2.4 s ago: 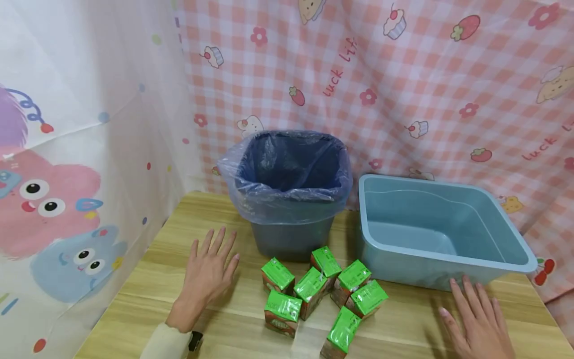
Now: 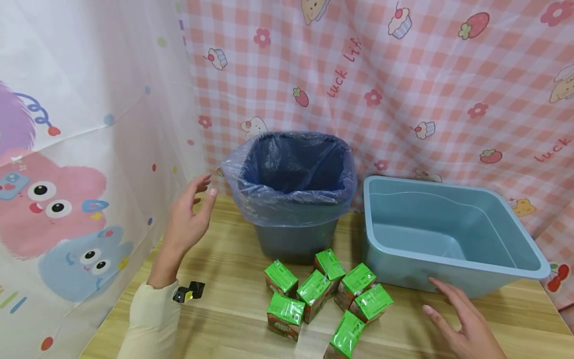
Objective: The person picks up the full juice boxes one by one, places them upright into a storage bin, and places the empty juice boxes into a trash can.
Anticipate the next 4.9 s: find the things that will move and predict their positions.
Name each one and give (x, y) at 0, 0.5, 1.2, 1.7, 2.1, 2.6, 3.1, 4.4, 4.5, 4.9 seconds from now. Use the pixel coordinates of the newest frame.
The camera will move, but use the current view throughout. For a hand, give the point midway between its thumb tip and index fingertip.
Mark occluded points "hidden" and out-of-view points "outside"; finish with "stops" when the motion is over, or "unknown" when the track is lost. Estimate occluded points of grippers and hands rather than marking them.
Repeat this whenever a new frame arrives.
left hand: (216, 182) (225, 167) (243, 154) (256, 154) (258, 154) (257, 155) (258, 158) (261, 161) unknown
right hand: (418, 286) (404, 287) (383, 287) (363, 295) (348, 310) (341, 322) (340, 327) (338, 323) stops

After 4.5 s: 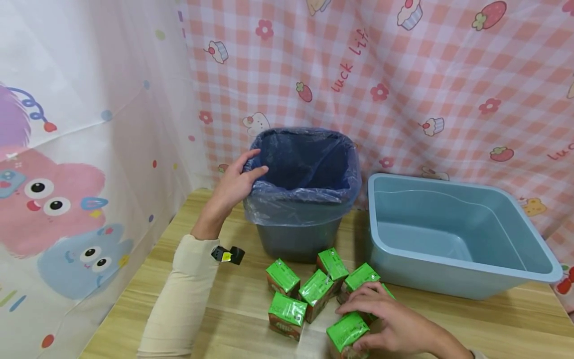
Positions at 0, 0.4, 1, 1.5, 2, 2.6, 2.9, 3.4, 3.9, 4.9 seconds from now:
green and orange juice box: (348, 338) (349, 336) (348, 329) (352, 323) (359, 313) (366, 296) (371, 280) (372, 261) (375, 244) (378, 204)
right hand: (341, 323) (342, 320) (341, 311) (346, 300) (355, 286) (364, 266) (372, 249) (373, 230) (376, 214) (383, 175)

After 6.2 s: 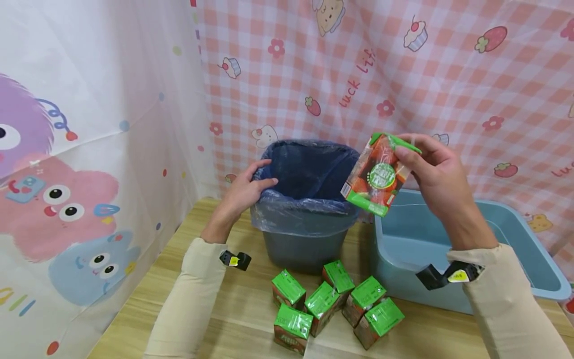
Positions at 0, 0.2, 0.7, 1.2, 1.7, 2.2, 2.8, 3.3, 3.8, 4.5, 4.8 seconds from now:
green and orange juice box: (379, 175) (375, 170) (364, 167) (354, 166) (340, 167) (329, 168) (320, 172) (314, 175) (315, 179) stops
right hand: (389, 149) (385, 146) (374, 142) (363, 142) (347, 142) (335, 143) (326, 146) (319, 149) (317, 156) stops

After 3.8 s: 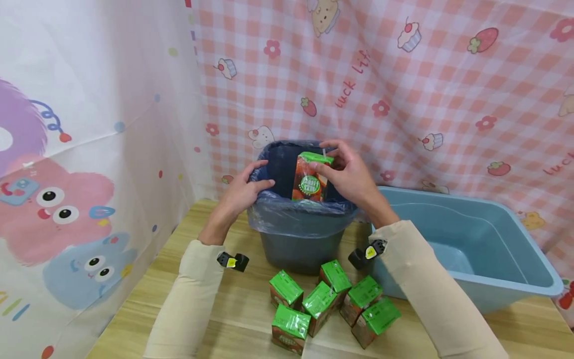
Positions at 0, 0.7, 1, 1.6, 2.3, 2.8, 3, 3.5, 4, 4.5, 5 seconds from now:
right hand: (313, 156) (312, 159) (311, 160) (310, 160) (311, 162) (311, 164) (312, 164) (317, 160) (322, 158) (330, 170) (326, 206)

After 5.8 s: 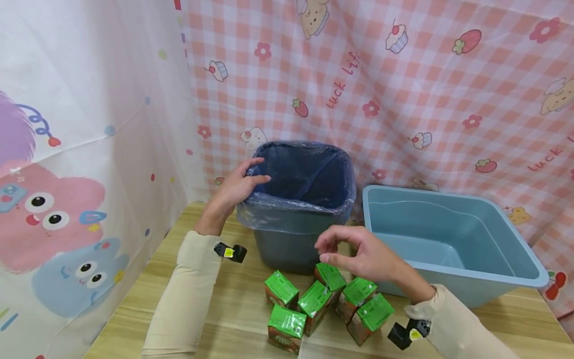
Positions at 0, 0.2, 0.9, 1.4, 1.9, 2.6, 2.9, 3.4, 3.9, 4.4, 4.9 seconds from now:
right hand: (316, 251) (312, 262) (310, 278) (309, 289) (309, 292) (308, 294) (308, 294) (308, 292) (307, 288) (306, 284) (306, 282)

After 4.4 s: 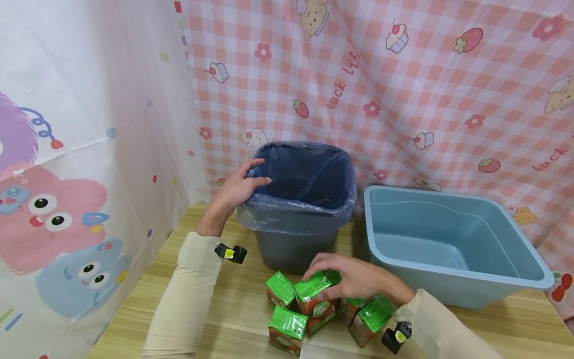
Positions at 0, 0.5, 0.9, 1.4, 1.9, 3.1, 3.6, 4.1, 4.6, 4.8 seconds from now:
green and orange juice box: (316, 301) (318, 301) (318, 297) (320, 288) (322, 278) (315, 244) (314, 236) (314, 225) (317, 210) (320, 201)
right hand: (307, 286) (307, 284) (308, 278) (312, 270) (315, 259) (312, 219) (311, 211) (311, 200) (316, 187) (320, 179)

